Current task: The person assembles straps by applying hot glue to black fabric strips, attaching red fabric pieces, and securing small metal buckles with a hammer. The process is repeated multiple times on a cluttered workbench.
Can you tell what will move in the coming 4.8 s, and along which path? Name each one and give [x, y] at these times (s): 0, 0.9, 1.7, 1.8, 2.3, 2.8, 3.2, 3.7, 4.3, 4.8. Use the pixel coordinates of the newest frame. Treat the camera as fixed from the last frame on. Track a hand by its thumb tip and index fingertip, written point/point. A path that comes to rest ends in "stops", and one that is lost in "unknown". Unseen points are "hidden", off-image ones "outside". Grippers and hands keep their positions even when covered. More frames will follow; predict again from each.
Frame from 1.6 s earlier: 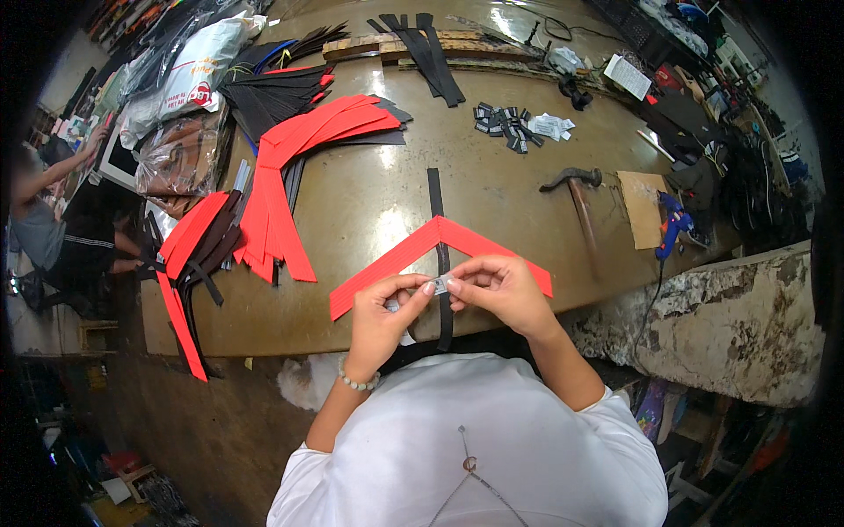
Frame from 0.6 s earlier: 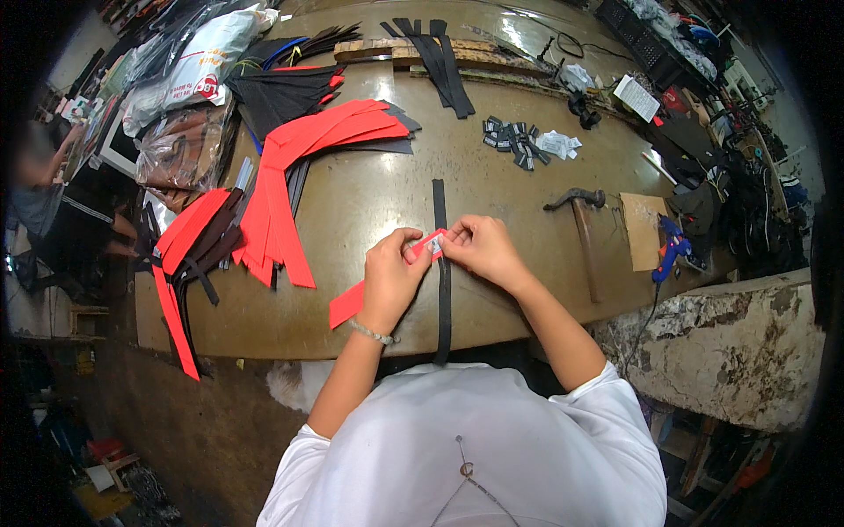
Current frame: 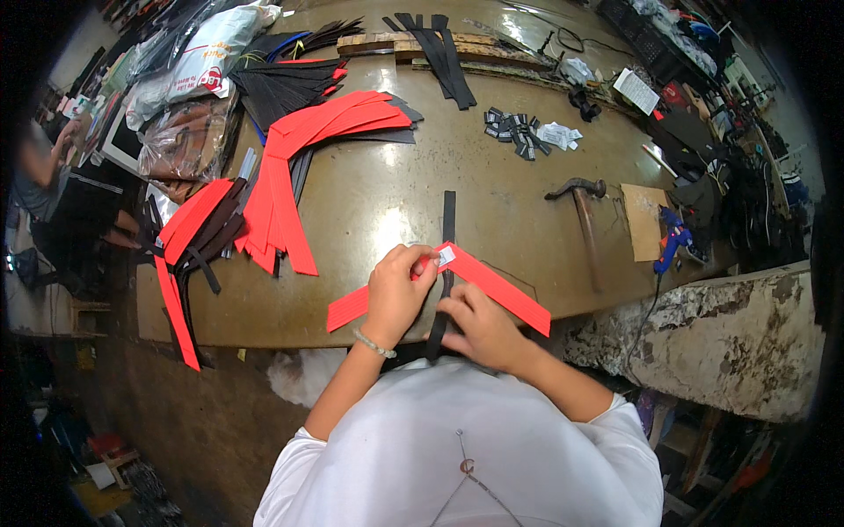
red V-shaped fabric piece: [454, 256] [455, 257] [456, 265] [457, 261] [470, 277] [93, 212] [167, 247] stops
black fabric strip: [447, 282] [462, 237] [448, 203] [448, 203] [465, 216] [54, 168] [148, 229] stops
small black and silver tag: [446, 256] hidden [437, 258] [437, 258] [454, 277] [333, 272] [242, 268] [162, 263] stops
claw hammer: [585, 221] [585, 221] [478, 271] [486, 268] [584, 227] [604, 226] [606, 215] [602, 232] stops
left hand: [433, 263]/[432, 256] [451, 268]/[443, 245] [423, 257]/[422, 242] [420, 257]/[420, 242] [461, 281]/[451, 266] [103, 241]/[93, 233] [161, 260]/[149, 260] [340, 290]/[331, 276] [349, 289]/[343, 279] [367, 338]/[361, 312]
right hand: [453, 331]/[443, 307] [454, 221]/[453, 197] [483, 284]/[491, 277] [484, 287]/[492, 280] [584, 235]/[595, 238] [599, 232]/[615, 236] [591, 212]/[609, 203] [461, 102]/[476, 102] stops

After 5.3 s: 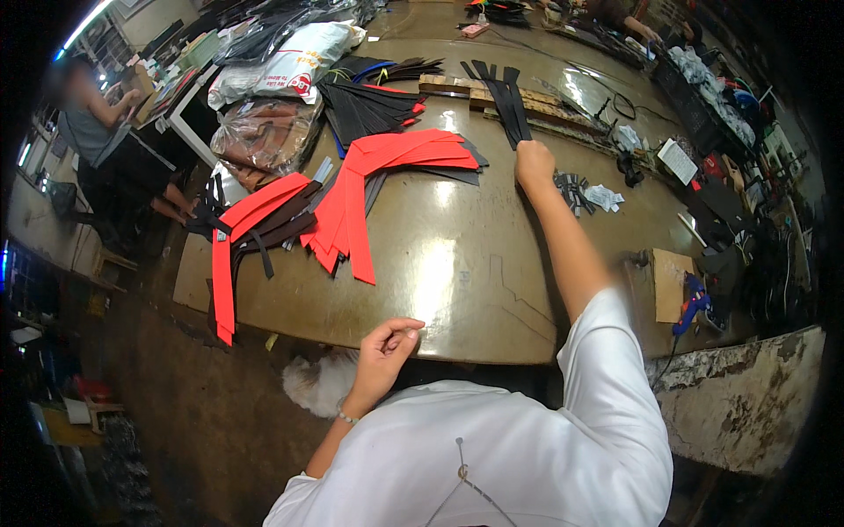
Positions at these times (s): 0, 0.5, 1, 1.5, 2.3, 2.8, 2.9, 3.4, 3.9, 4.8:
blue hot glue gun: [695, 302] [695, 302] [695, 302] [695, 302] [695, 302] [695, 302] [695, 302] [685, 262] [522, 269] [691, 270]
black fabric strip: [518, 121] [521, 146] [516, 242] [470, 241] [471, 258] [473, 254] stops
left hand: [415, 334]/[421, 324] [423, 335]/[431, 327] [472, 329]/[470, 331] [458, 339]/[453, 339] [463, 352]/[454, 346] [465, 363]/[465, 338] [465, 362]/[465, 337] [466, 362]/[465, 337] [466, 363]/[465, 338] [368, 194]/[348, 190]
right hand: [525, 155]/[526, 155] [524, 151]/[522, 155] [480, 329]/[476, 331] [502, 131]/[498, 144] [476, 168]/[478, 166] [579, 222]/[590, 206] [665, 282]/[675, 287] [671, 272]/[687, 268] [520, 285]/[535, 252] [685, 266]/[698, 270]

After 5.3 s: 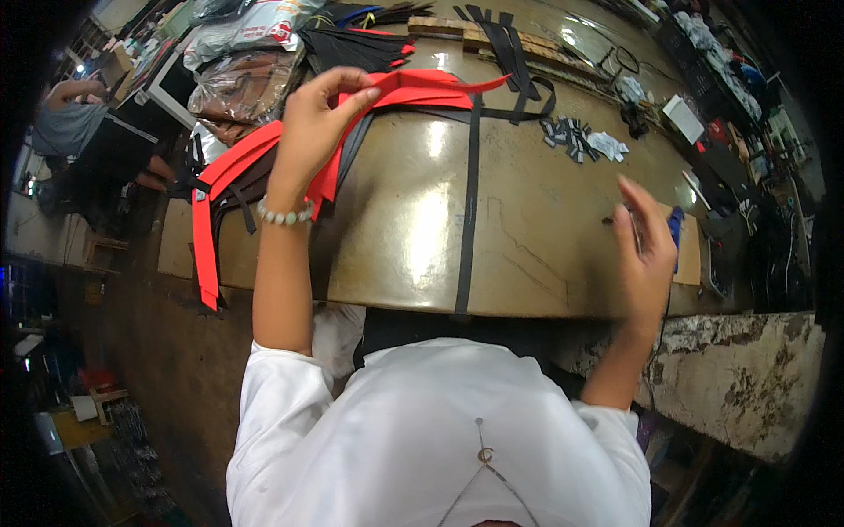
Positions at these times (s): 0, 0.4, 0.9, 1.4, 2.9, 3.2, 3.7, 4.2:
blue hot glue gun: [675, 227] [675, 227] [675, 227] [675, 227] [532, 262] [710, 266] [540, 196] [523, 197]
red V-shaped fabric piece: [369, 87] [478, 187] [469, 212] stops
small black and silver tag: hidden hidden hidden hidden [500, 222] [418, 198] [440, 224] [442, 226]
left hand: [373, 97]/[366, 90] [460, 189]/[452, 179] [454, 214]/[446, 209] [447, 225]/[465, 208] [496, 217]/[489, 214] [416, 197]/[413, 198] [435, 223]/[431, 222] [437, 224]/[433, 222]
right hand: [621, 208]/[626, 187] [492, 191]/[495, 179] [479, 215]/[486, 203] [569, 219]/[566, 197] [531, 303]/[523, 273] [701, 261]/[715, 267] [528, 216]/[546, 192] [515, 217]/[536, 194]

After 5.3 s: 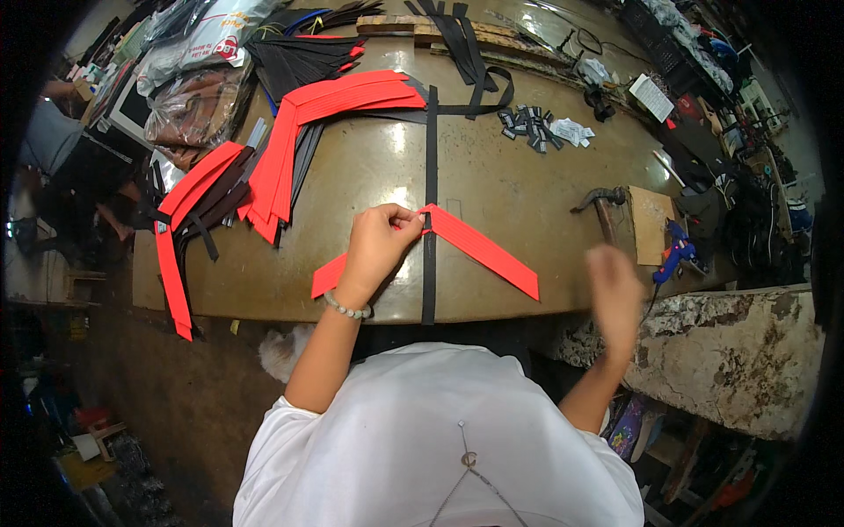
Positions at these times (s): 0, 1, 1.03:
right hand: [595, 260]/[600, 253] [434, 206]/[440, 205] [434, 205]/[440, 204]

